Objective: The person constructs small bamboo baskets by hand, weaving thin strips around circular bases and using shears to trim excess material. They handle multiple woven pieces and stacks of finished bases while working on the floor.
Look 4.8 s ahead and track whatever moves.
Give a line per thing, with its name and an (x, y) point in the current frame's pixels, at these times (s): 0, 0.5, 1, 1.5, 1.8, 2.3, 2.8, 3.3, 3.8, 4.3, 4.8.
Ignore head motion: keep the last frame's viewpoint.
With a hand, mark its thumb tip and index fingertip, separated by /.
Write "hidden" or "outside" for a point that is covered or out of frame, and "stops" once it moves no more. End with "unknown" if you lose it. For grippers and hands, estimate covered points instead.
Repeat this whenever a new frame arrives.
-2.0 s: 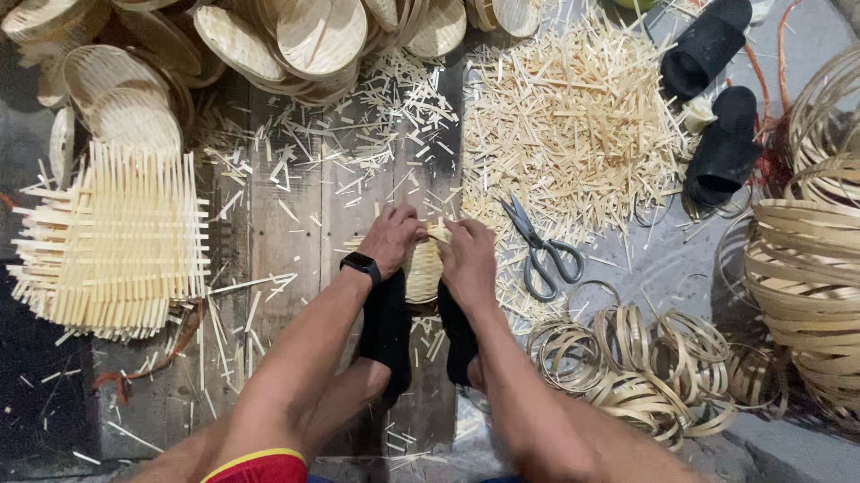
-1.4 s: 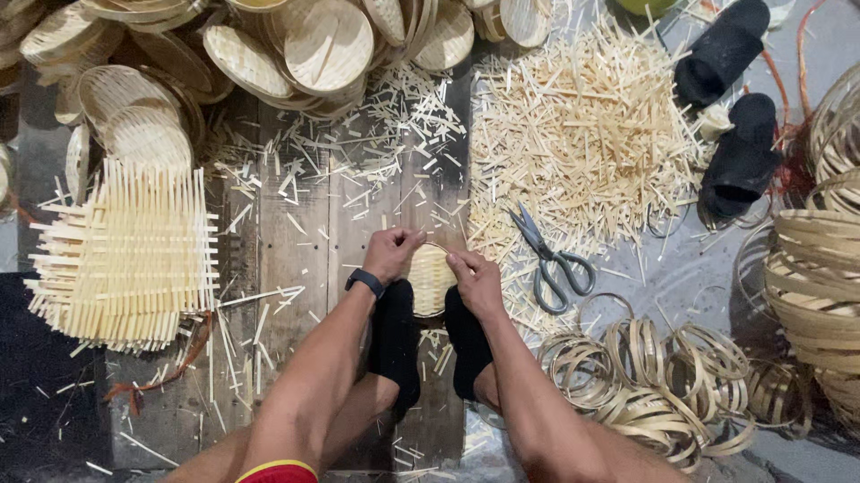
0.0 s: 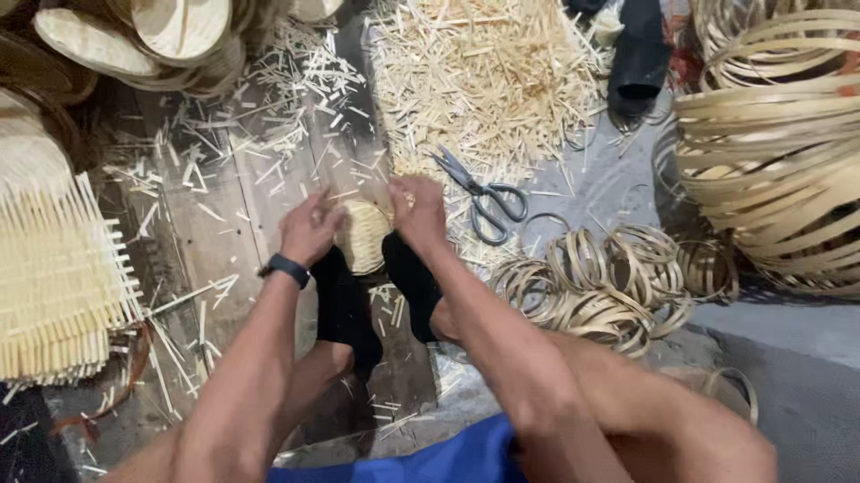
metal shears: (478, 195) (478, 195) (480, 226) (409, 272) (441, 245) (423, 239) (432, 237) (440, 238) (435, 233) stops
small round bamboo basket: (361, 236) (340, 245) (347, 229) (348, 234) (347, 235) (364, 236) stops
round wooden mold with block handle: hidden (339, 243) (349, 224) (352, 231) (347, 230) (367, 237) stops
left hand: (341, 210)/(327, 189) (338, 279)/(347, 269) (363, 248)/(362, 216) (355, 255)/(346, 218) (349, 255)/(348, 216) (388, 253)/(371, 223) (379, 255)/(360, 225) (371, 262)/(367, 227) (385, 262)/(372, 229) (368, 261)/(363, 227) (380, 255)/(379, 229)
right hand: (396, 190)/(397, 183) (507, 246)/(508, 238) (487, 258)/(493, 241) (401, 286)/(410, 290) (422, 271)/(436, 280) (442, 258)/(460, 241) (454, 245)/(466, 238) (458, 247)/(469, 235) (457, 242)/(469, 230) (450, 250)/(468, 231) (447, 241)/(461, 223)

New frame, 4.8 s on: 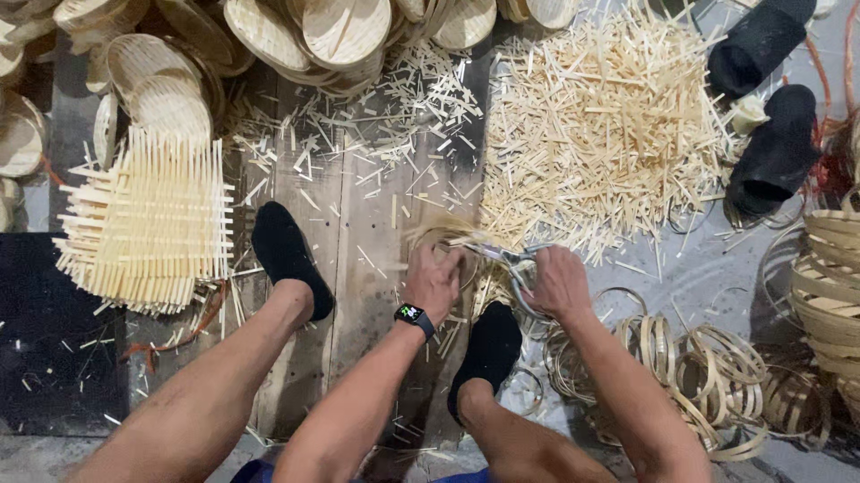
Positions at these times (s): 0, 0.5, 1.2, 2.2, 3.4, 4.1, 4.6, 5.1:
metal shears: (511, 263) (504, 260) (507, 263) (555, 244) stops
small round bamboo basket: (443, 256) (444, 261) (441, 261) (443, 267) (442, 279) (435, 275) outside hidden
round wooden mold with block handle: (447, 256) (448, 261) (445, 261) (443, 266) (444, 276) (447, 295) (463, 291) (410, 276)
left hand: (454, 272)/(460, 247) (444, 271)/(452, 243) (446, 279)/(449, 242) (430, 247)/(418, 240) (427, 283)/(428, 283) (425, 250)/(429, 248) (226, 72)/(269, 94) (385, 249)/(370, 233)
right hand: (522, 275)/(542, 261) (511, 280)/(540, 262) (522, 277)/(543, 263) (482, 264)/(484, 256) (471, 282)/(476, 285) (458, 284)/(461, 276) (495, 278)/(486, 280) (445, 270)/(438, 267)

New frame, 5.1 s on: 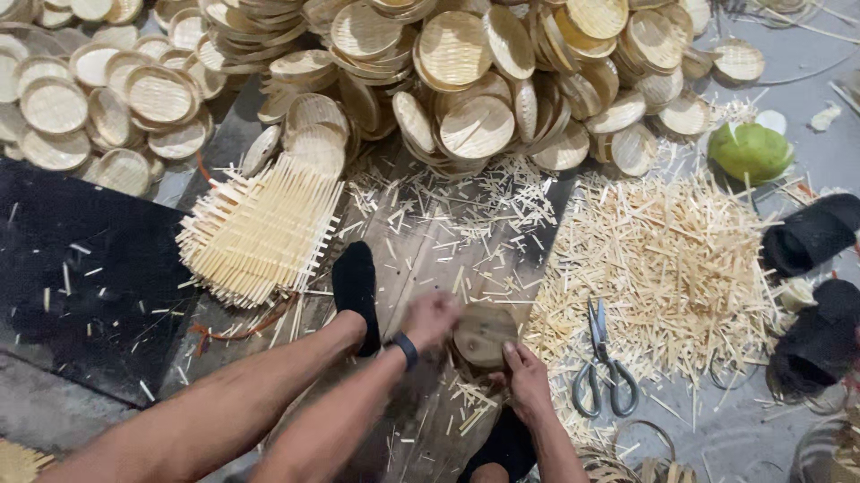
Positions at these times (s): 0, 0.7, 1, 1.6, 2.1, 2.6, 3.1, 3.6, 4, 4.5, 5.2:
woven bamboo mat piece: (263, 231) (271, 212) (445, 244) (497, 328) (497, 324) (504, 325) stops
thin bamboo ring: hidden hidden hidden hidden hidden hidden (672, 422) (594, 377) (551, 401) (536, 382) (533, 355)
left hand: (457, 309)/(446, 293) (281, 216)/(282, 219) (432, 305)/(444, 295) (458, 323)/(453, 314) (457, 324)/(452, 313) (457, 325)/(448, 310) (417, 282)/(396, 264) (590, 348)/(592, 341) (547, 304)/(535, 351) (524, 301)/(528, 328) (517, 295)/(502, 304)
right hand: (507, 343)/(498, 340) (525, 357)/(511, 360) (570, 347)/(526, 339) (525, 350)/(527, 337) (519, 346)/(525, 343) (577, 363)/(578, 363) (649, 416)/(651, 421) (618, 363)/(631, 346) (548, 357)/(553, 338) (539, 331)/(543, 317) (573, 312)/(579, 350)

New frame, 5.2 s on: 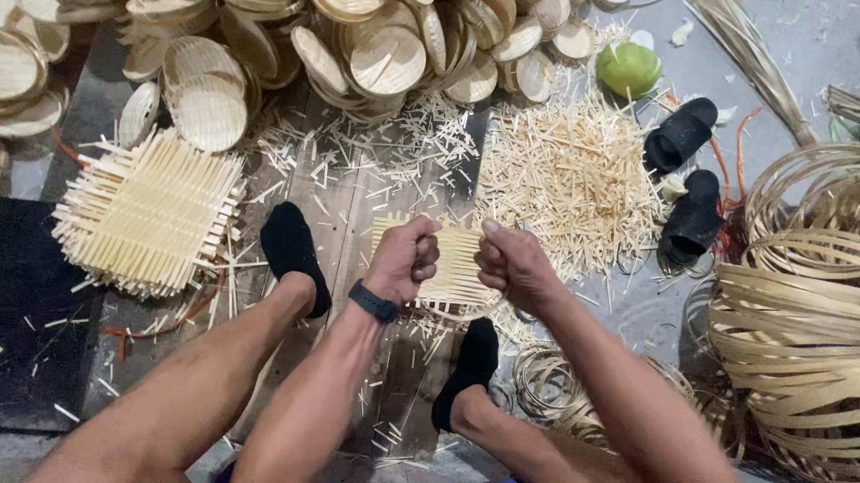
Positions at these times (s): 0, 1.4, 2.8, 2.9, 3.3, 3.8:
thin bamboo ring: (458, 275) (425, 266) (431, 267) (436, 264) (434, 270) (429, 276)
left hand: (435, 222)/(422, 235) (396, 257)/(392, 254) (406, 243)/(406, 242) (434, 240)/(433, 233) (435, 238)/(434, 240) (432, 240)/(425, 246)
right hand: (487, 226)/(498, 260) (457, 261)/(460, 257) (460, 258)/(466, 262) (437, 284)/(434, 305) (422, 298)/(414, 311) (453, 258)/(455, 269)

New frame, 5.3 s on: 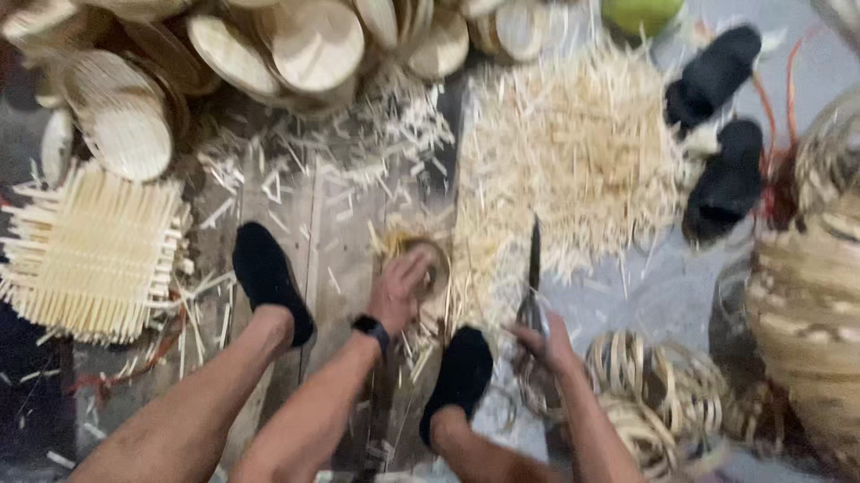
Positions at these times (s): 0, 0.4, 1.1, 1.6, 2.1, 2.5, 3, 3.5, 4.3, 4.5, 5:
metal shears: (533, 295) (475, 283) (502, 280) (490, 277) (476, 270) (473, 272) (470, 267) (473, 267) (475, 273) (486, 281) (547, 265)
left hand: (421, 289)/(431, 258) (436, 282)/(420, 256) (427, 283)/(419, 252) (436, 280)/(428, 254) (432, 287)/(428, 259) (434, 290)/(434, 263) (427, 290)/(422, 254) (423, 295)/(437, 266) (412, 294)/(433, 288) (410, 296)/(430, 287) (396, 263)/(387, 249)
right hand: (505, 325)/(519, 323) (482, 309)/(507, 295) (506, 292)/(525, 280) (492, 293)/(517, 282) (488, 293)/(508, 271) (480, 289)/(500, 277) (493, 287)/(509, 273) (490, 290)/(512, 274) (484, 292)/(509, 273) (485, 287)/(502, 276) (518, 287)/(535, 286)

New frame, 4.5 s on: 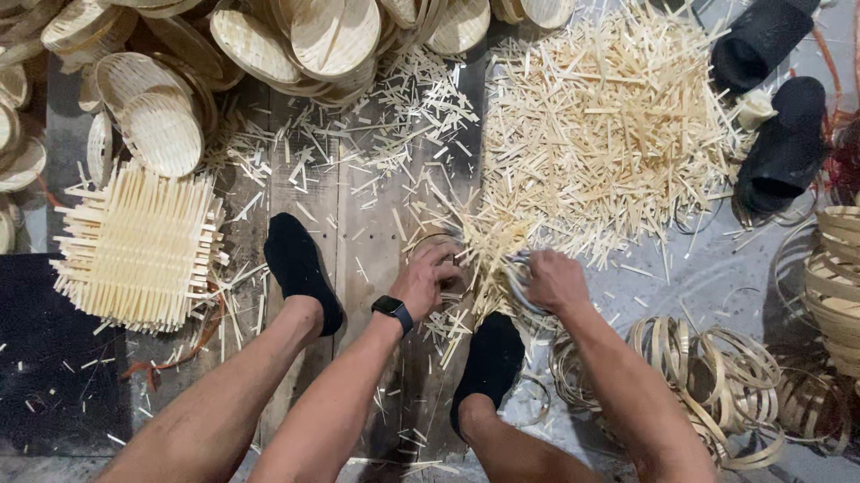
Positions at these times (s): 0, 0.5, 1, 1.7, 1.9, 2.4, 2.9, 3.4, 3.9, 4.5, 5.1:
metal shears: (515, 268) (580, 251) stops
round wooden mold with block handle: (445, 267) (442, 269) (452, 275) (441, 268) (437, 270) (458, 295) (475, 292) (474, 297) (438, 282) (433, 267) (438, 262)
woven bamboo mat piece: (443, 266) (442, 269) (452, 275) (442, 269) (438, 273) (445, 274) (419, 288) outside hidden hidden hidden
left hand: (437, 285)/(458, 276) (422, 252)/(412, 237) (432, 262)/(421, 253) (425, 296)/(431, 293) (424, 296)/(428, 293) (459, 288)/(448, 262) (424, 244)/(417, 251) outside (422, 268)/(409, 251) (181, 268)/(147, 258) (107, 274)/(102, 285)
right hand: (514, 275)/(532, 263) (549, 274)/(566, 272) (478, 261)/(482, 263) (469, 290)/(471, 294) (463, 289)/(464, 293) (455, 299)/(458, 291) (493, 303)/(478, 300) (485, 306)/(478, 306) (471, 281)/(459, 270) (466, 283)/(456, 290) (470, 283)/(463, 291)

